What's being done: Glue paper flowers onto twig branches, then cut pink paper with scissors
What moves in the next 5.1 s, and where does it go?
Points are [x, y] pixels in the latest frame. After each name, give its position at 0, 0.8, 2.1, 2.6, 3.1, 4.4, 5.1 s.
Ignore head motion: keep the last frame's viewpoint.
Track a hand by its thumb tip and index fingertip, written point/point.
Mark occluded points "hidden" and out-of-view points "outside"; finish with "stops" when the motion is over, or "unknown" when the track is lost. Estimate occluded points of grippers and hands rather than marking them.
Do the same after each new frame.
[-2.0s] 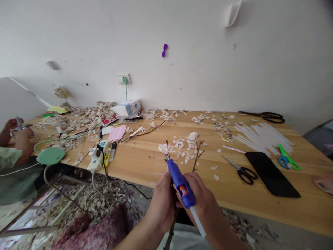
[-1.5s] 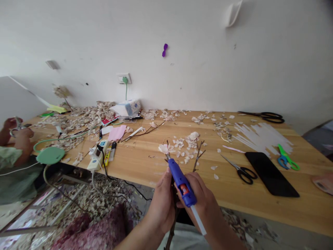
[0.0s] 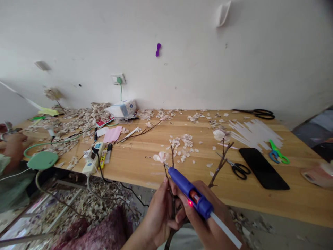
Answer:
blue hot glue gun: [190, 192] [194, 204] [207, 207] hidden hidden [178, 195] [180, 199]
forked twig branch with paper flowers: [174, 205] [177, 215] [179, 218] [159, 196] [134, 183] [139, 185] [138, 185]
left hand: [170, 177]/[176, 193] [171, 184]/[179, 205] [173, 185]/[179, 203] [159, 180]/[167, 189] [149, 179]/[152, 171] [152, 181]/[153, 175] [152, 181]/[154, 175]
right hand: [186, 198]/[183, 198] [187, 207]/[184, 203] [197, 208]/[193, 197] unknown

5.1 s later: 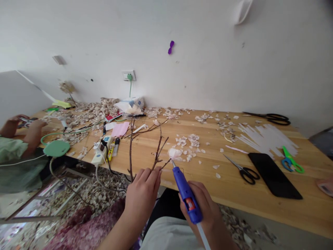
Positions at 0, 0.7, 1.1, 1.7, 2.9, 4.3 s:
blue hot glue gun: [186, 194] [183, 202] [180, 166] [161, 156] [160, 160] [159, 161]
forked twig branch with paper flowers: [146, 178] [138, 172] [116, 176] [103, 191] [108, 164] [143, 139]
left hand: [159, 175]/[161, 169] [151, 167]/[153, 165] [115, 162]/[121, 163] [92, 185]/[100, 181] [106, 147]/[109, 146] [152, 134]/[155, 136]
right hand: [184, 198]/[183, 185] [179, 201]/[178, 188] [177, 168]/[176, 166] [157, 153]/[161, 153] [156, 170]/[162, 160] [171, 167]/[169, 170]

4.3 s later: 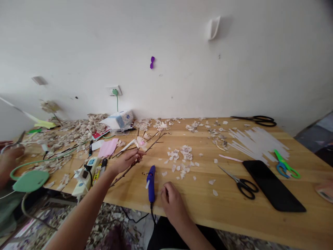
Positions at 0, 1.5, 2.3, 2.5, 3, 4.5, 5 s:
forked twig branch with paper flowers: [131, 161] [141, 164] [137, 153] [136, 152] [131, 160] [133, 169] [133, 171]
left hand: [140, 154]/[145, 155] [147, 171]/[148, 158] [140, 159]/[140, 160] [136, 160]/[136, 159] [136, 163]/[136, 164] [123, 176]/[124, 171] [103, 180]/[107, 174]
right hand: [165, 190]/[162, 194] [165, 192]/[163, 197] [166, 193]/[163, 199] [166, 194]/[163, 200] [171, 196]/[165, 196] [235, 209]/[233, 209] unknown

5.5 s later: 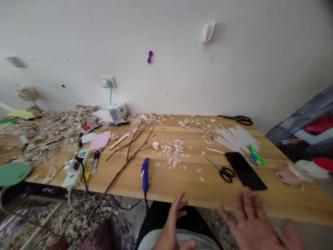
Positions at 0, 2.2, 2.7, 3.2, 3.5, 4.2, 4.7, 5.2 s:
pink paper sheet: [100, 141] hidden [76, 119] [216, 226] [207, 225] [213, 230] [197, 205] [192, 203]

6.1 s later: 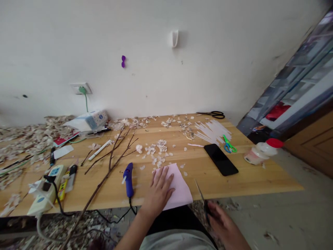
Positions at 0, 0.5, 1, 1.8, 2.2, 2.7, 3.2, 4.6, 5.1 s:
pink paper sheet: [173, 186] [172, 189] [173, 190] [173, 192] stops
black-handled scissors with silver blades: [205, 205] hidden hidden [192, 238] stops
left hand: [170, 189]/[173, 177] [151, 215]/[148, 211] [177, 210]/[175, 211] [179, 214]/[176, 216] [179, 215]/[176, 216] [179, 215]/[176, 216] [179, 215]/[176, 216] [179, 218]/[177, 219] [173, 209]/[173, 208]

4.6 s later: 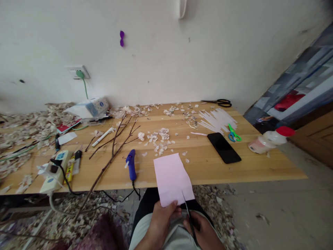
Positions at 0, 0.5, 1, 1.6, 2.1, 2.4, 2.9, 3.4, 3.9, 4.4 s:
left hand: [179, 200]/[177, 201] [174, 192]/[173, 191] [177, 193]/[176, 193] [178, 194]/[177, 196] [177, 195]/[177, 196] [177, 195]/[176, 195] [176, 194]/[175, 194] [176, 194]/[176, 198] stops
right hand: [182, 220]/[180, 218] [183, 221]/[182, 225] [183, 222]/[182, 224] [183, 222]/[184, 226] [183, 223]/[185, 227] [183, 224]/[185, 227] [184, 224]/[185, 227] [183, 223]/[183, 226] [183, 223]/[180, 221] [182, 221]/[181, 223]

